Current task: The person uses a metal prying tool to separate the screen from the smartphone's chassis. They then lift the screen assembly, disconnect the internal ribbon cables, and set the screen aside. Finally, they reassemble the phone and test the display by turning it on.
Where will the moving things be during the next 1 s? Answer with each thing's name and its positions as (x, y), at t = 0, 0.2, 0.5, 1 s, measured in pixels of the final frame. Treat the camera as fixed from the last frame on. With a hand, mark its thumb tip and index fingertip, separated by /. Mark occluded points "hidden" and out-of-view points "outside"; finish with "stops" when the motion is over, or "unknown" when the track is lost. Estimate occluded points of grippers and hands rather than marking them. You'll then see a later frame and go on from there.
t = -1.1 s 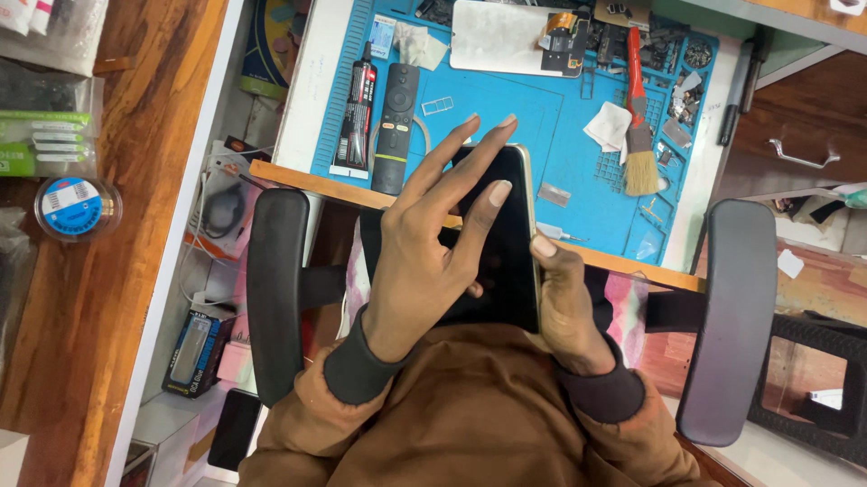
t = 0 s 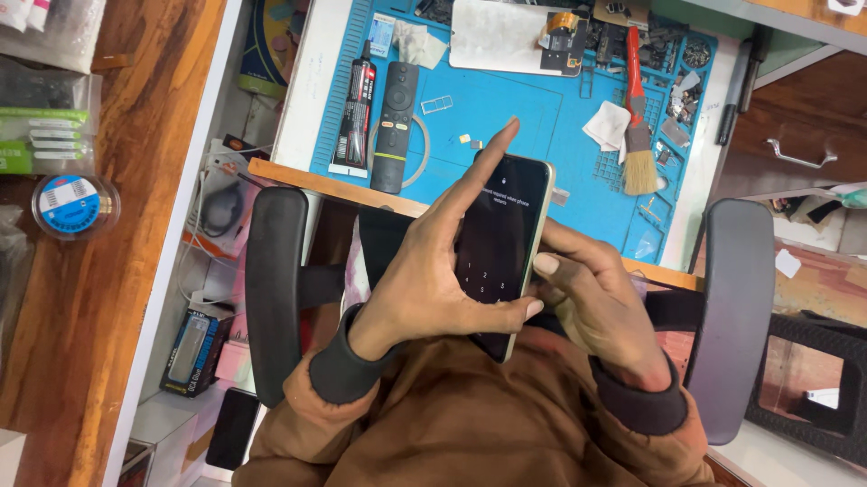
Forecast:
black smartphone with pale frame: (501, 254) (503, 254) (496, 247) (491, 239)
left hand: (538, 312)/(499, 129) (536, 310)/(509, 134) (533, 303)/(496, 129) (529, 294)/(486, 129)
right hand: (543, 260)/(505, 223) (539, 258)/(510, 227) (543, 258)/(507, 217) (533, 243)/(493, 204)

